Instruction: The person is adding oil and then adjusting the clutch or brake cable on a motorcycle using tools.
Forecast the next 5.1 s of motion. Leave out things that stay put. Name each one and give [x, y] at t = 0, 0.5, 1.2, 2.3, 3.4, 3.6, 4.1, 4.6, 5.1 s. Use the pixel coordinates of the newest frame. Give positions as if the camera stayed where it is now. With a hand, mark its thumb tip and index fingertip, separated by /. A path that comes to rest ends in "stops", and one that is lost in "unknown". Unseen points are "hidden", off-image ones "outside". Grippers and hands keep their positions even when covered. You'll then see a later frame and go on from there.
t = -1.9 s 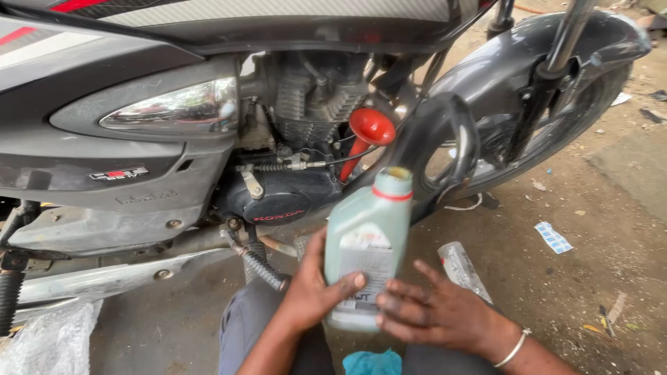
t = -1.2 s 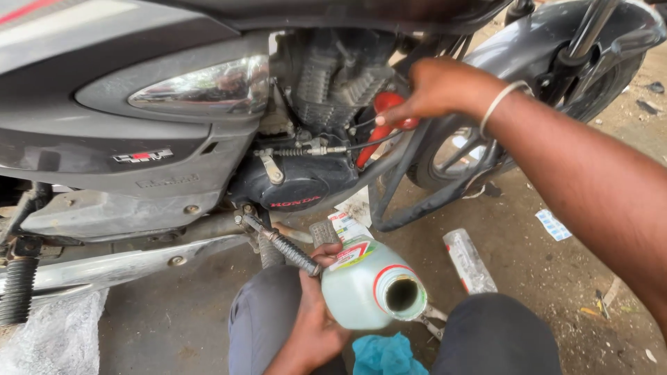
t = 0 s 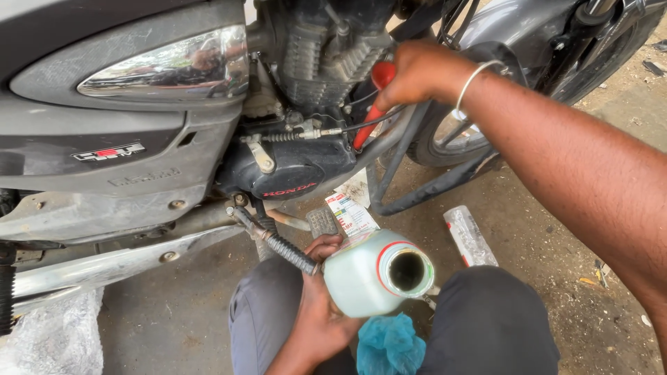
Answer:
pale plastic oil bottle: [373, 274] [371, 274] [374, 269] [371, 261] [372, 251] [374, 248] [374, 240] [369, 237] [369, 237]
left hand: [377, 307]/[340, 247] [378, 305]/[335, 245] [376, 305]/[356, 252] [370, 299]/[344, 244] [379, 287]/[353, 244] [380, 285]/[352, 241] [380, 280]/[346, 233] [376, 274]/[340, 230] [375, 274]/[337, 229]
right hand: [376, 120]/[404, 82] [379, 118]/[402, 89] [402, 112]/[392, 66] [378, 119]/[416, 100] [399, 125]/[400, 61] [398, 123]/[396, 59] [397, 124]/[394, 58] [397, 123]/[395, 56] [397, 124]/[402, 57]

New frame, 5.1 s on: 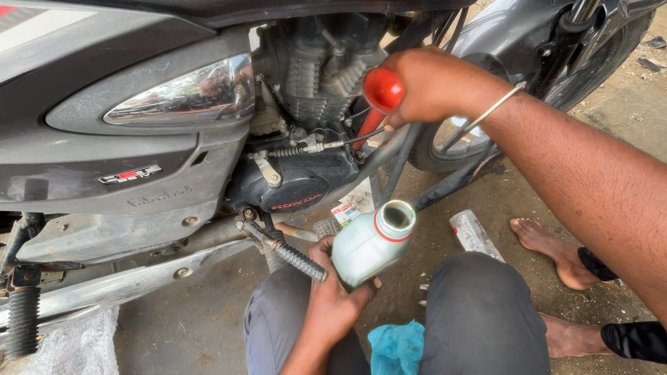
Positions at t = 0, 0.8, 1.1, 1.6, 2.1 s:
pale plastic oil bottle: [370, 245] [369, 243] [366, 240] [363, 226] [389, 248]
red funnel: [381, 96] [382, 96] [397, 92] [530, 208] [476, 237]
left hand: [377, 281]/[338, 239] [378, 279]/[342, 239] [377, 278]/[347, 240] [378, 261]/[331, 234] [382, 275]/[358, 232]
right hand: [391, 134]/[392, 71] [392, 133]/[387, 72] [404, 132]/[405, 60] [529, 257]/[581, 164] [489, 285]/[469, 183]

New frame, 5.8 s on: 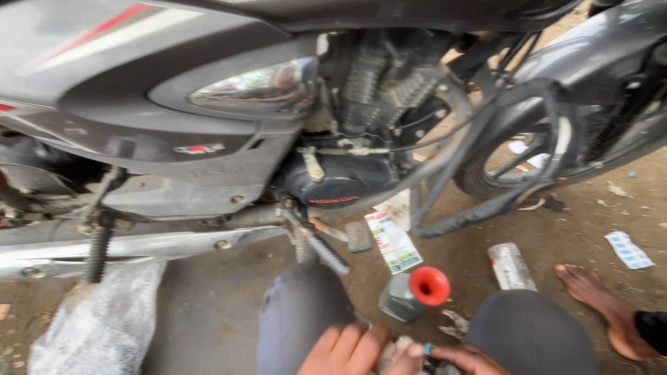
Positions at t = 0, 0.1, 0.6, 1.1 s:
small pale rag: hidden [416, 365] [447, 374] outside
oil dipstick cap: [438, 368] [437, 371] [465, 362] outside
right hand: [450, 370]/[438, 346] outside/[443, 361] outside/[460, 348] outside

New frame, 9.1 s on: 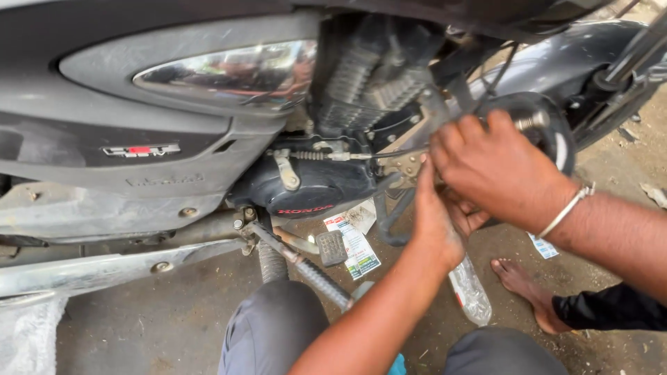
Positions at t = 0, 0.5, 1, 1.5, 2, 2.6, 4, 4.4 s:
metal locking pliers: [479, 141] [451, 192] [414, 222] [412, 219] [414, 217] [384, 191] [381, 162] [391, 196]
left hand: [428, 156]/[474, 164] [428, 167]/[453, 169] [408, 189]/[432, 195] [415, 202]/[428, 215] [383, 198]/[395, 215] [306, 256]/[321, 242] [310, 250]/[319, 234] [328, 249]/[333, 234]
right hand: [470, 174]/[456, 136] [455, 216]/[444, 166] [467, 236]/[444, 232] [404, 275]/[413, 243] [398, 232]/[392, 223] [358, 184]/[354, 193] [391, 149]/[368, 152] [378, 188]/[362, 195]

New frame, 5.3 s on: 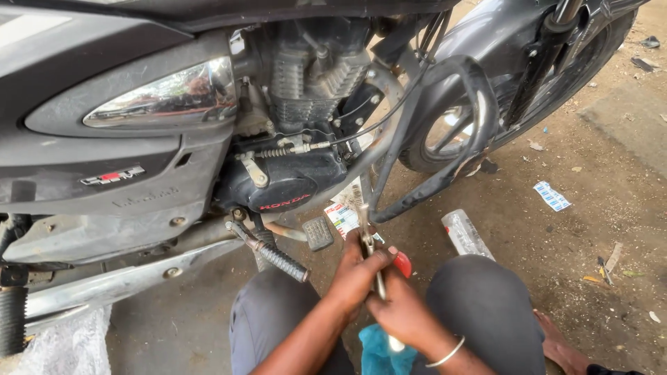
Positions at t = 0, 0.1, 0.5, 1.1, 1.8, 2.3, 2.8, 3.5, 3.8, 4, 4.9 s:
metal locking pliers: [372, 255] [361, 260] [335, 241] [338, 242] [365, 269] [374, 255] [493, 270] [367, 182] [370, 182] [369, 182] [376, 191]
left hand: [388, 250]/[372, 231] [371, 245]/[367, 228] [322, 231]/[344, 215] [338, 252]/[355, 219] [370, 269]/[391, 244] [376, 254]/[409, 240] [386, 273]/[383, 256] [360, 182]/[370, 193] [365, 181]/[375, 192] [367, 182]/[373, 194] [373, 183]/[382, 193]
right hand: [370, 298]/[371, 262] [366, 306]/[376, 253] [409, 276]/[412, 264] [419, 268]/[414, 279] [376, 307]/[374, 302] [413, 327]/[341, 289] [544, 304]/[511, 236] [402, 220]/[390, 169] [395, 225]/[391, 163] [400, 230]/[398, 165] [423, 228]/[406, 173]

